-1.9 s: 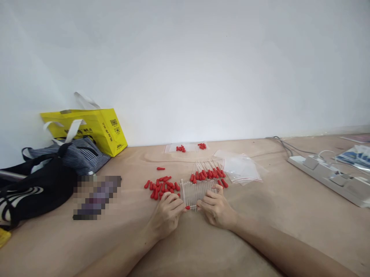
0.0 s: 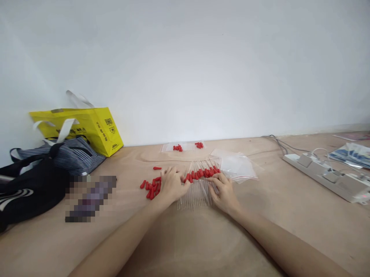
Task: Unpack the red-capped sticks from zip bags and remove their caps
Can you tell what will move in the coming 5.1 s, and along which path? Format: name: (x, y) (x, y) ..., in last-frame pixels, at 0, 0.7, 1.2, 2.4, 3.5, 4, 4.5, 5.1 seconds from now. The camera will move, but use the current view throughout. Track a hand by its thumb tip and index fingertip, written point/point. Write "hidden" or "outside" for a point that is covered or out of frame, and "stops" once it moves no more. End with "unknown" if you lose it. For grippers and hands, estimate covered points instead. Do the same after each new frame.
clear stick: (189, 168) (193, 204) (192, 208) (208, 189) hidden hidden hidden hidden
red cap: (187, 178) (186, 205) (185, 208) (142, 187) hidden hidden hidden hidden
clear stick: hidden hidden hidden hidden (201, 167) (191, 196) (188, 204) (189, 208)
red cap: hidden hidden hidden hidden (201, 171) (199, 194) (194, 204) (196, 208)
left hand: (187, 181)/(184, 185) (186, 207)/(186, 206) (182, 208)/(184, 211) (147, 189)/(143, 191) (160, 192)/(160, 195) (187, 197)/(190, 192) (184, 202)/(186, 205) (185, 205)/(188, 207)
right hand: (211, 185)/(206, 181) (197, 203)/(194, 203) (197, 206)/(196, 206) (212, 189)/(205, 188) (202, 172)/(204, 175) (206, 192)/(203, 193) (199, 204)/(196, 205) (202, 210)/(200, 211)

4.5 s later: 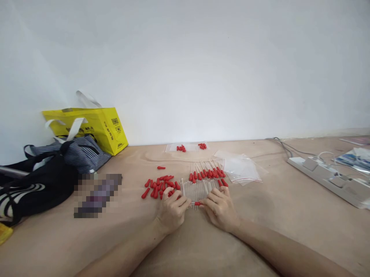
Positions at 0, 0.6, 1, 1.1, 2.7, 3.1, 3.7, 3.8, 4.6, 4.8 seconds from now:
clear stick: (191, 203) (193, 207) (193, 207) (185, 196) hidden hidden hidden hidden hidden hidden
red cap: (198, 203) (199, 207) (202, 207) (212, 195) (220, 181) hidden hidden hidden hidden hidden
clear stick: hidden hidden hidden (191, 168) (191, 169) (189, 166) (191, 197) (192, 199) (212, 183) (212, 188)
red cap: hidden hidden hidden (190, 177) hidden hidden (185, 196) (186, 199) (152, 182) (147, 182)
left hand: (187, 201)/(190, 204) (189, 204)/(191, 206) (185, 202)/(188, 205) (181, 195)/(183, 198) (192, 174)/(190, 176) (188, 170)/(187, 173) (184, 198)/(186, 196) (185, 200)/(187, 198) (153, 185)/(156, 180) (150, 185)/(147, 182)
right hand: (202, 204)/(200, 204) (206, 210)/(203, 210) (208, 207)/(207, 209) (214, 197)/(212, 198) (212, 197)/(217, 196) (209, 195)/(214, 197) (196, 197)/(190, 195) (197, 199)/(192, 198) (217, 187)/(208, 176) (218, 188)/(209, 180)

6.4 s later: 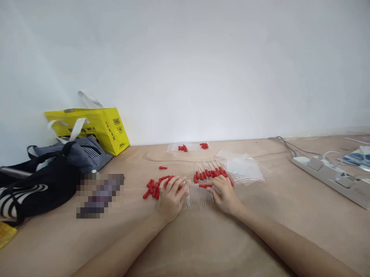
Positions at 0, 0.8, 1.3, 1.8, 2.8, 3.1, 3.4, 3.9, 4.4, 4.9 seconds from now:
clear stick: (194, 185) (193, 200) (193, 188) (195, 187) hidden hidden hidden hidden hidden hidden
red cap: (203, 186) (199, 200) (220, 178) (228, 178) (228, 177) hidden hidden hidden hidden hidden
clear stick: hidden hidden hidden (196, 168) (195, 167) (195, 168) (190, 166) (197, 199) (197, 208) (210, 190)
red cap: hidden hidden hidden (197, 175) (197, 175) (195, 178) (186, 167) (190, 199) (192, 208) (174, 197)
left hand: (187, 191)/(190, 184) (191, 197)/(190, 200) (190, 189)/(194, 191) (198, 187)/(202, 190) (198, 178)/(193, 180) (198, 177)/(193, 180) (187, 170)/(187, 175) (189, 201)/(190, 200) (187, 206)/(188, 211) (167, 199)/(175, 197)
right hand: (208, 187)/(205, 187) (203, 200)/(203, 202) (221, 181)/(220, 181) (231, 178)/(230, 182) (229, 173)/(231, 178) (229, 174)/(230, 179) (226, 176)/(225, 178) (199, 202)/(196, 198) (203, 208)/(199, 208) (217, 196)/(211, 191)

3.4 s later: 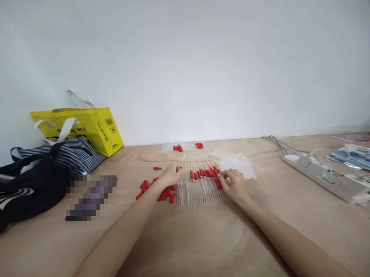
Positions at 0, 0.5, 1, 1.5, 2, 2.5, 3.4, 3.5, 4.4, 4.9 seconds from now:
clear stick: (184, 166) (190, 199) (191, 208) (204, 189) (195, 183) (193, 187) hidden hidden hidden hidden
red cap: (180, 168) (183, 200) (185, 209) (167, 198) (147, 178) (148, 181) hidden hidden hidden hidden
clear stick: hidden hidden hidden hidden hidden hidden (196, 169) (190, 184) (181, 198) (189, 181)
red cap: hidden hidden hidden hidden hidden hidden (202, 173) (197, 185) (208, 191) (225, 176)
left hand: (181, 170)/(181, 176) (182, 201)/(183, 200) (180, 207)/(182, 211) (161, 200)/(168, 197) (149, 178)/(147, 175) (147, 178)/(148, 174) (172, 184)/(176, 179) (184, 188)/(188, 183) (176, 198)/(180, 199) (190, 182)/(191, 177)
right hand: (219, 176)/(219, 178) (193, 202)/(189, 198) (196, 207)/(193, 208) (211, 195)/(204, 191) (202, 191)/(193, 183) (195, 183)/(196, 184) (205, 175)/(203, 177) (200, 184)/(197, 186) (212, 192)/(208, 190) (226, 176)/(229, 177)

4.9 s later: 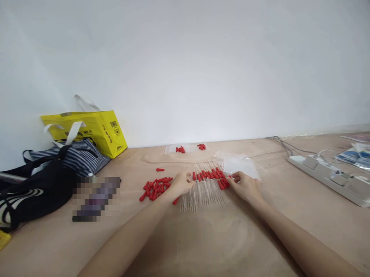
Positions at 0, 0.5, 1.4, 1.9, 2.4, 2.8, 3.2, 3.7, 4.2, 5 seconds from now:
clear stick: (194, 168) (193, 168) (193, 206) (194, 211) (202, 205) (207, 185) (203, 187) hidden hidden hidden
red cap: (194, 176) (191, 172) (186, 206) (188, 212) (178, 208) (158, 185) (164, 180) hidden hidden hidden
clear stick: hidden hidden hidden hidden hidden hidden (197, 168) (197, 168) (191, 169) (193, 214)
red cap: hidden hidden hidden hidden hidden hidden (198, 177) (200, 178) (190, 171) (187, 215)
left hand: (193, 183)/(194, 178) (195, 174)/(192, 178) (185, 206)/(188, 206) (181, 211)/(186, 215) (174, 207)/(181, 209) (161, 186)/(164, 181) (171, 180)/(169, 180) (200, 173)/(195, 174) (188, 166)/(190, 169) (180, 212)/(183, 217)
right hand: (229, 177)/(232, 178) (231, 176)/(232, 185) (198, 207)/(193, 204) (201, 212)/(198, 212) (207, 206)/(204, 206) (211, 188)/(205, 184) (208, 191)/(203, 189) (210, 188)/(206, 187) (215, 185)/(211, 182) (203, 211)/(203, 215)

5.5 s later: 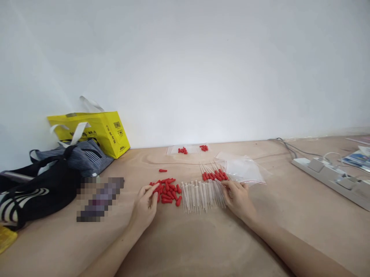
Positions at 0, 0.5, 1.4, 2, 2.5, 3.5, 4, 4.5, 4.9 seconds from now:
clear stick: (220, 184) (208, 191) hidden hidden hidden hidden hidden hidden hidden
red cap: (157, 187) (152, 190) (149, 188) hidden hidden hidden hidden hidden hidden
clear stick: hidden hidden (217, 168) (194, 204) (194, 210) (189, 182) (191, 189) (184, 192) hidden
red cap: hidden hidden (220, 173) (203, 203) (200, 210) (222, 178) hidden hidden hidden
red-capped clear stick: hidden hidden hidden hidden hidden hidden (221, 170) (210, 185) (198, 203)
left hand: (157, 193)/(160, 186) (158, 188)/(155, 188) (156, 187)/(156, 187) (191, 204)/(192, 203) (191, 208)/(190, 210) (185, 182)/(187, 177) (191, 185)/(190, 181) (183, 186)/(183, 187) (191, 203)/(194, 198)
right hand: (225, 188)/(220, 186) (210, 189)/(208, 190) (221, 174)/(222, 175) (204, 206)/(202, 205) (203, 210)/(204, 212) (221, 178)/(224, 182) (221, 172)/(224, 176) unknown

